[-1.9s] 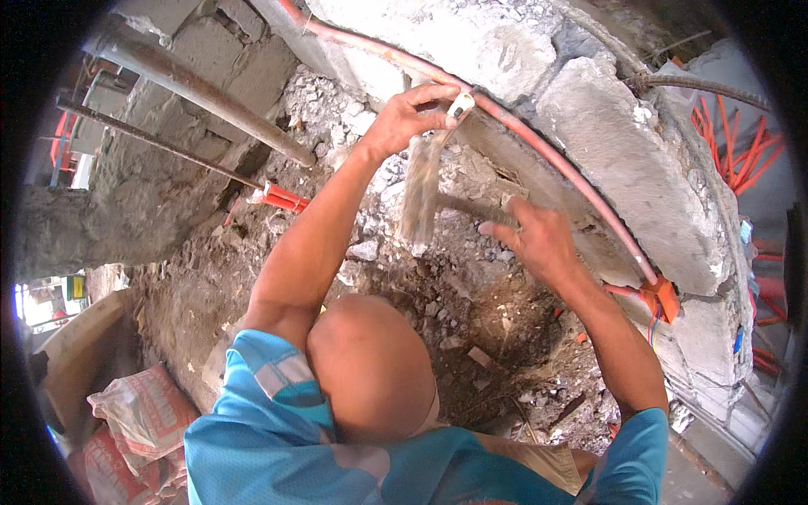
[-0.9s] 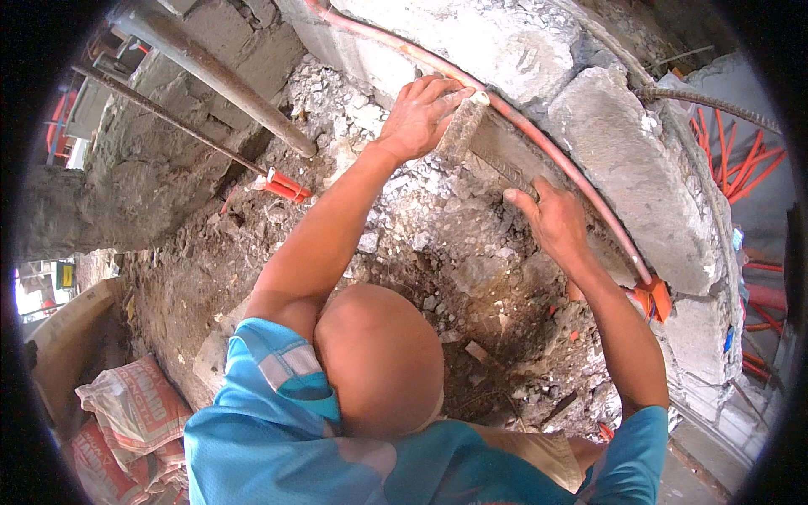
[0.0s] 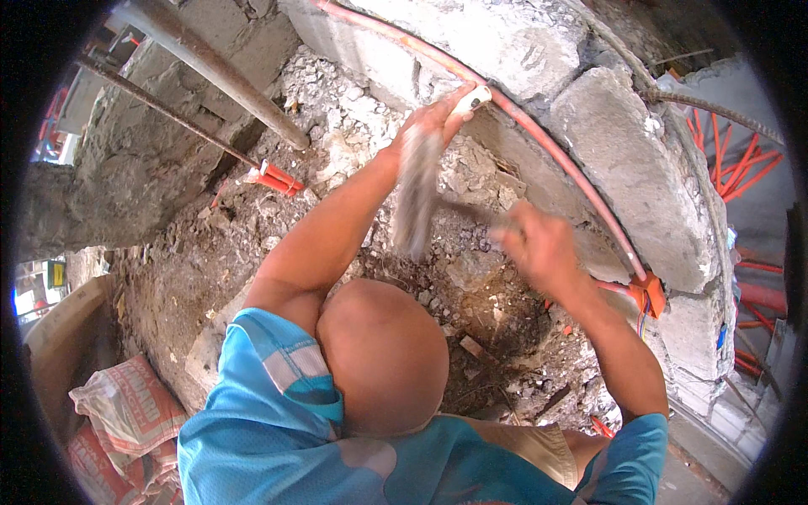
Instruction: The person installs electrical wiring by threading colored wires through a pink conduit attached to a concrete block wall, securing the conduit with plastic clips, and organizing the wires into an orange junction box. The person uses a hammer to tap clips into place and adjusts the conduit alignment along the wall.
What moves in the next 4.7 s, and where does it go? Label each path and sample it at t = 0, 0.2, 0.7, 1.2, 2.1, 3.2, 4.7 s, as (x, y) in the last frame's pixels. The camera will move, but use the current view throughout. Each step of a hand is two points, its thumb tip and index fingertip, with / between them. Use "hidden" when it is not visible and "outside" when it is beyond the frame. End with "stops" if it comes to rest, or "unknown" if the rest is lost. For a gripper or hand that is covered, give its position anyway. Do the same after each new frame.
hammer with metal shaft and cream grip: (470, 212) (501, 165) (491, 182) (474, 193) (506, 153) (502, 180) (522, 316)
white stick brace: (468, 104) (469, 98) (470, 101) (468, 101) (471, 94) (474, 93) (438, 115)
left hand: (467, 116)/(469, 86) (469, 121)/(471, 87) (471, 128)/(473, 84) (471, 120)/(467, 84) (471, 110)/(460, 74) (479, 119)/(470, 86) (427, 120)/(426, 110)
right hand: (495, 222)/(520, 216) (516, 193)/(540, 203) (504, 209)/(527, 213) (491, 213)/(512, 208) (508, 173)/(527, 183) (503, 204)/(525, 209) (520, 327)/(534, 326)

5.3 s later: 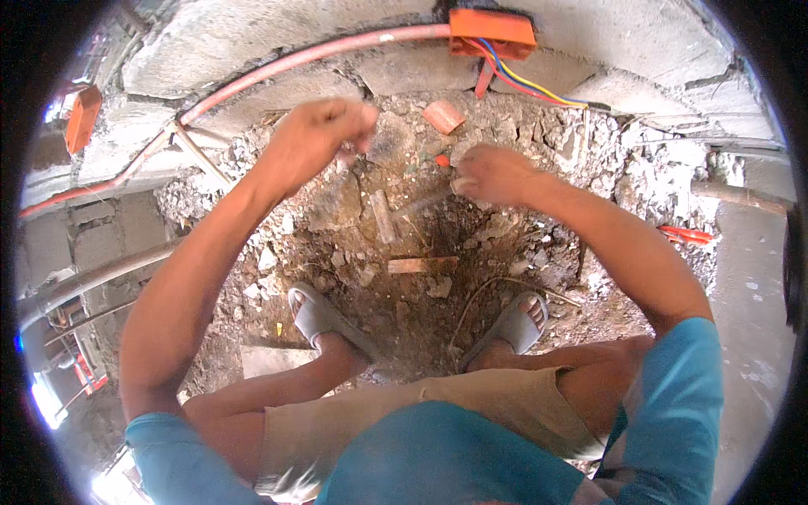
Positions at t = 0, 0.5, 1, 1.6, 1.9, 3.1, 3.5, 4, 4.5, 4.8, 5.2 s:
hammer with metal shaft and cream grip: (427, 202) (449, 192) stops
orange junction box with colored wires: (491, 33) (488, 44) (487, 49) (489, 51) (484, 42) (489, 35) stops
left hand: (369, 119)/(367, 128) (425, 25)/(438, 44) (440, 16)/(453, 32) (430, 21)/(447, 27) (428, 27)/(445, 34) (436, 21)/(455, 32) (459, 34)/(460, 34) (450, 29)/(457, 32) (443, 25)/(462, 29) (430, 39)/(452, 38) (390, 41)/(402, 42)
right hand: (463, 187)/(473, 173) (547, 27)/(530, 43) (525, 20)/(503, 45) (530, 27)/(500, 42) (528, 27)/(497, 39) (524, 28)/(495, 44) (526, 35)/(507, 53) (526, 25)/(509, 50) (524, 30)/(505, 49) (526, 32)/(509, 50) (528, 30)/(511, 53)

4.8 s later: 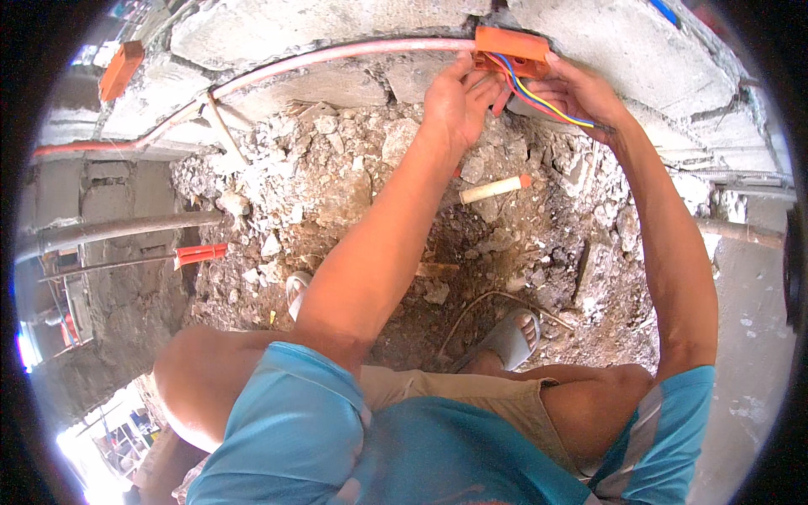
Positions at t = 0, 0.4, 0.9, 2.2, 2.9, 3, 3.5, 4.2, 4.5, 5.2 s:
left hand: (459, 52)/(480, 55) (424, 49)/(434, 52) (420, 48)/(430, 52) (419, 47)/(429, 52) (475, 60)/(482, 54) (483, 63)/(486, 56) (485, 64)/(476, 58) (454, 56)/(476, 60) (465, 46)/(476, 50) (486, 45)/(489, 46)

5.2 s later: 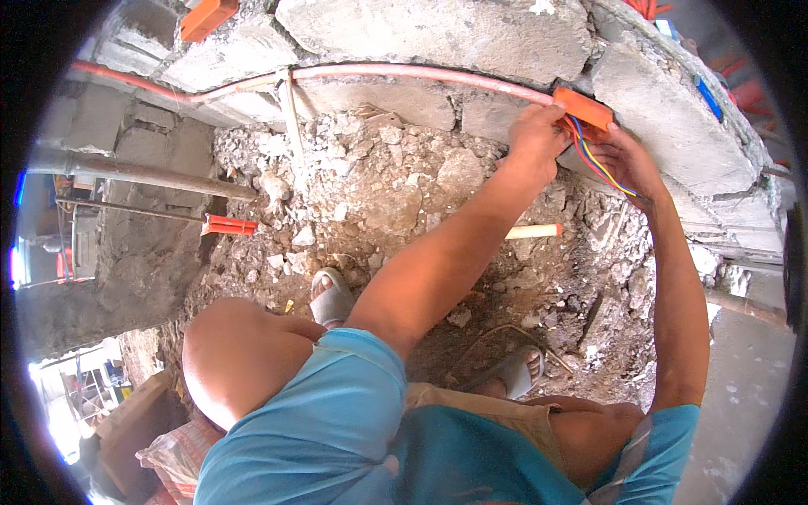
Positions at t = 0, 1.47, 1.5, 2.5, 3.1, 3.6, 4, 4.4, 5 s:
left hand: (559, 104)/(560, 104) (543, 98)/(552, 104) (542, 99)/(551, 105) (543, 95)/(551, 99) (544, 102)/(547, 104) (543, 104)/(549, 106) (542, 106)/(547, 107) (544, 111)/(546, 117) (496, 214)/(497, 208)

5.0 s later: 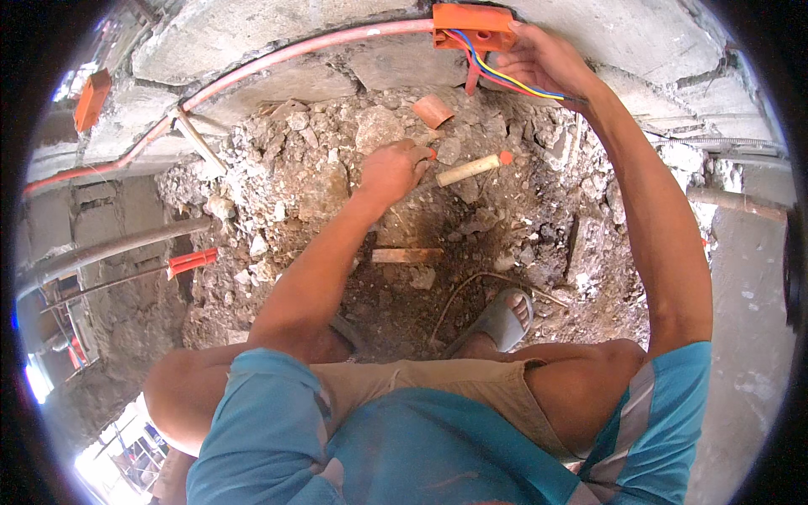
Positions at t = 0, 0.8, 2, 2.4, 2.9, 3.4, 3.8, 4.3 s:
small round orange cap: (432, 154) hidden (423, 160) (418, 166) (413, 173) (408, 180) stops
left hand: (427, 163)/(426, 155) (426, 163)/(424, 162) (419, 151)/(416, 154) (426, 160)/(427, 155) (429, 167)/(420, 165) (352, 123)/(346, 124) (298, 164)/(293, 165) (319, 141)/(304, 136)

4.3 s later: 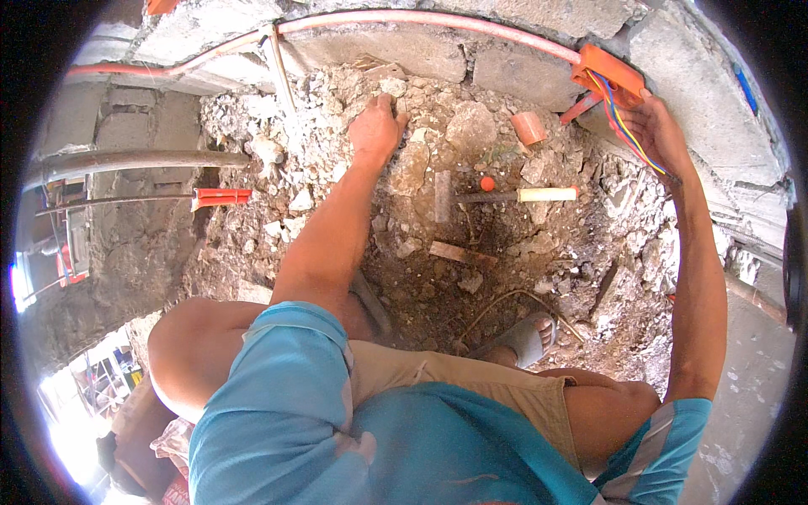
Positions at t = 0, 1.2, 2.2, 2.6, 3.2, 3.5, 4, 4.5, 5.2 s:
left hand: (405, 114)/(390, 105) (443, 95)/(434, 89) (438, 101)/(426, 96) (462, 98)/(462, 91) (488, 107)/(481, 97) (492, 105)/(486, 96) (486, 104)/(480, 94) (493, 102)/(486, 91) (502, 119)/(504, 108)

